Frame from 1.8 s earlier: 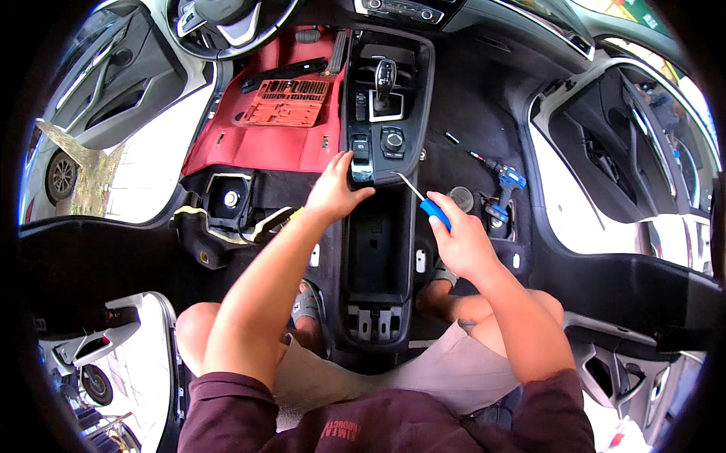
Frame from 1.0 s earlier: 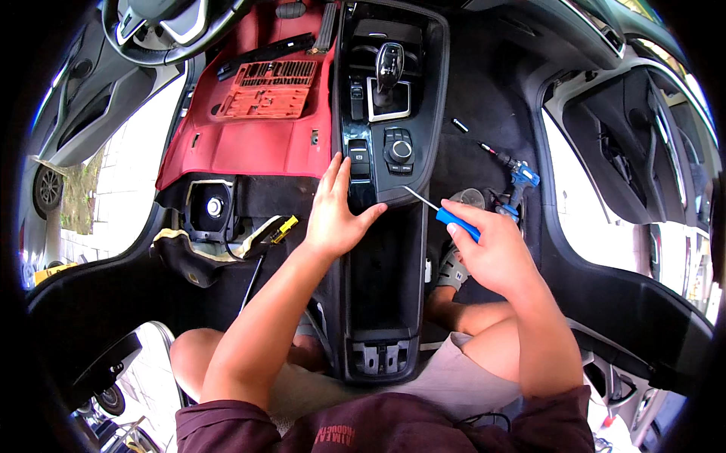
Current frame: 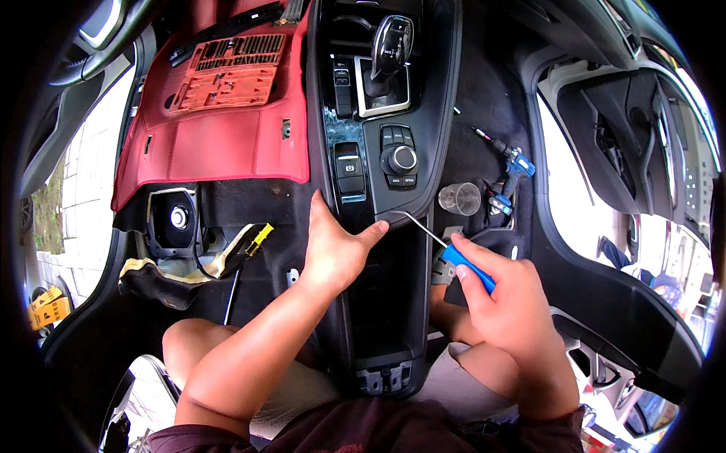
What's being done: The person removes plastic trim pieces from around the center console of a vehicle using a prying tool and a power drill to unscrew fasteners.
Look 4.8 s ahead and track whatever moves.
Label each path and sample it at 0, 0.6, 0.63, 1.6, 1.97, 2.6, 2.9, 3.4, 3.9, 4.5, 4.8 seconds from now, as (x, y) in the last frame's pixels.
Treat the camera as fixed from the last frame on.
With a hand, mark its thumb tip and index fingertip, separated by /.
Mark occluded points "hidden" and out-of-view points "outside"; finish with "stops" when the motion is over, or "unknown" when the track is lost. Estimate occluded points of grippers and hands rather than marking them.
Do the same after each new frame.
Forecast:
blue-handled metal pry tool: (449, 251) (420, 271) (419, 270) (423, 261) (438, 263) (436, 252) (434, 250) (435, 254) stops
left hand: (379, 224)/(316, 193) (381, 223)/(320, 191) (381, 223)/(319, 191) (378, 208)/(384, 195) stops
right hand: (464, 271)/(457, 239) (419, 293)/(429, 259) (418, 293)/(427, 260) (422, 282)/(434, 256) (434, 283)/(447, 258) (436, 273)/(446, 246) (436, 275)/(445, 249) (434, 276)/(446, 250) stops

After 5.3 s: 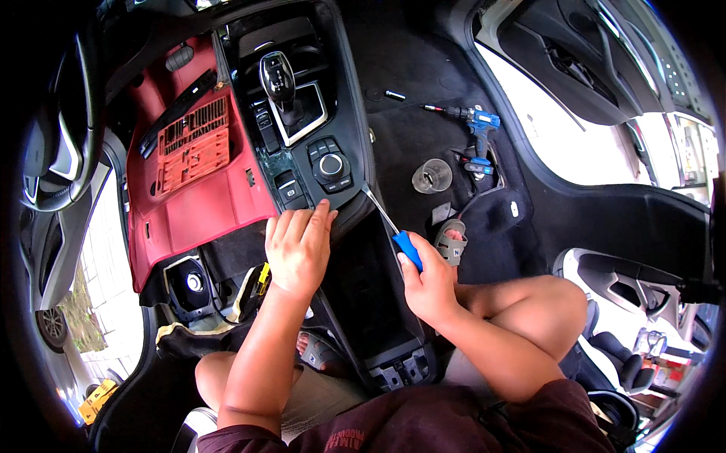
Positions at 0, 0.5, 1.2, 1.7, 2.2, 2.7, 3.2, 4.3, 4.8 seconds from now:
left hand: (331, 216)/(325, 203) (329, 215)/(325, 202) (337, 215)/(327, 195) (352, 198)/(349, 185) (352, 195)/(349, 183) (350, 194)/(347, 182) (349, 194)/(345, 180) (351, 196)/(343, 193) (350, 195)/(342, 192)
right hand: (402, 255)/(407, 233) (402, 248)/(406, 229) (404, 247)/(407, 231) (405, 251)/(410, 226) (402, 243)/(406, 223) (399, 243)/(403, 227) (403, 239)/(404, 231) (408, 248)/(414, 225) (395, 242)/(401, 227)

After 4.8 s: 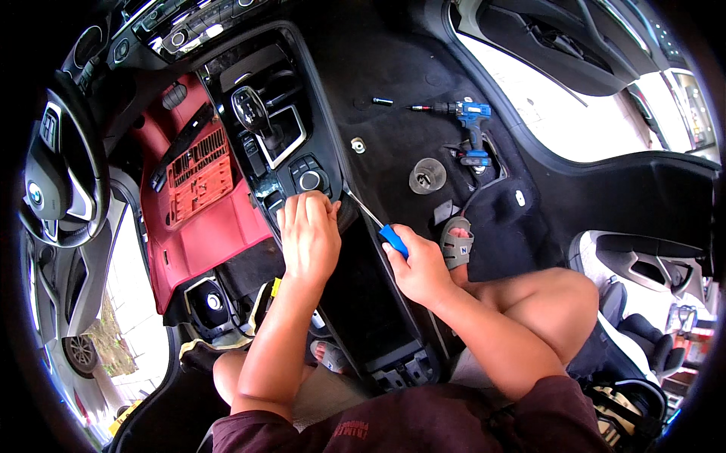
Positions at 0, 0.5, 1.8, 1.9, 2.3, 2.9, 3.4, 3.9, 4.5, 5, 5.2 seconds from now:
blue-handled metal pry tool: (385, 230) (385, 230) (378, 232) (378, 232) (381, 231) (379, 232) (375, 231) (431, 224) (306, 215) (317, 220) (321, 221)
left hand: (335, 206)/(325, 204) (340, 200)/(331, 198) (338, 203)/(328, 203) (340, 203)/(328, 203) (329, 219)/(322, 203) (316, 215)/(294, 209) (307, 199)/(305, 226) (324, 204)/(325, 225) (330, 214)/(335, 212) (328, 216)/(335, 212) (320, 210)/(337, 210)
right hand: (387, 246)/(391, 231) (387, 248)/(391, 234) (381, 247)/(384, 240) (381, 248)/(384, 241) (384, 247)/(389, 237) (382, 249)/(387, 238) (377, 250)/(386, 237) (438, 244)/(438, 222) (326, 231)/(315, 203) (341, 239)/(328, 202) (333, 242)/(326, 202)

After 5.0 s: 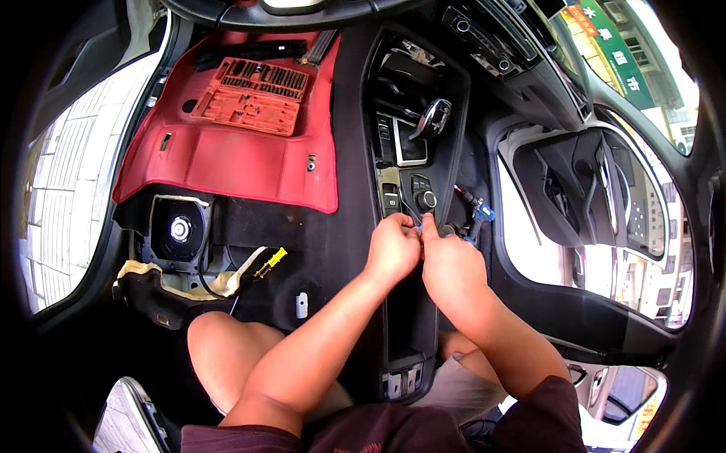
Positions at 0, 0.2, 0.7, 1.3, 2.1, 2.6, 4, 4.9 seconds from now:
blue-handled metal pry tool: (417, 229) (419, 231) (413, 235) (412, 228) (477, 249) (443, 239) (439, 234) (465, 154)
left hand: (414, 230)/(412, 229) (411, 221)/(421, 229) (406, 221)/(414, 229) (405, 215)/(414, 224) (414, 204)/(406, 195) (414, 209)/(402, 194) (413, 201)/(400, 184) (380, 169)/(370, 151)
right hand: (436, 253)/(434, 221) (427, 252)/(428, 220) (412, 242)/(418, 225) (411, 232)/(423, 224) (474, 255)/(467, 251) (440, 238)/(434, 234) (432, 225)/(419, 217) (453, 146)/(449, 145)

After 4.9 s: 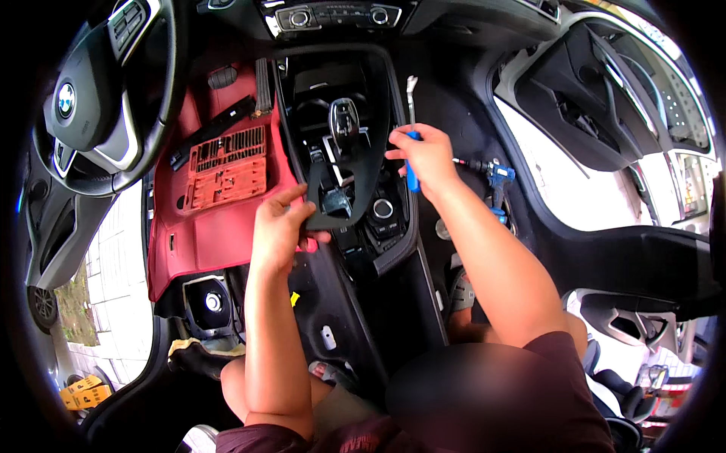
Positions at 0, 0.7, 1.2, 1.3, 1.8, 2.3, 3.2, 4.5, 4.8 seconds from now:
blue-handled metal pry tool: (413, 135) (392, 123) (413, 98) (409, 88) (406, 86) (404, 84) (521, 214) (659, 354) hidden
long black console trim panel: (370, 161) (364, 164) (361, 168) (360, 166) (361, 167) (351, 167) (329, 226) (642, 306) hidden
left hand: (311, 205)/(307, 187) (311, 220)/(310, 199) (313, 221)/(313, 201) (312, 221)/(312, 200) (314, 220)/(315, 201) (302, 226)/(308, 204) (233, 302)/(237, 255) (374, 260)/(376, 161) (476, 305)/(481, 300)
right hand: (392, 134)/(392, 133) (372, 130)/(381, 123) (415, 108)/(414, 97) (418, 100)/(417, 106) (404, 89)/(405, 94) (404, 88)/(403, 81) (514, 232)/(507, 211) (660, 348)/(658, 341) unknown

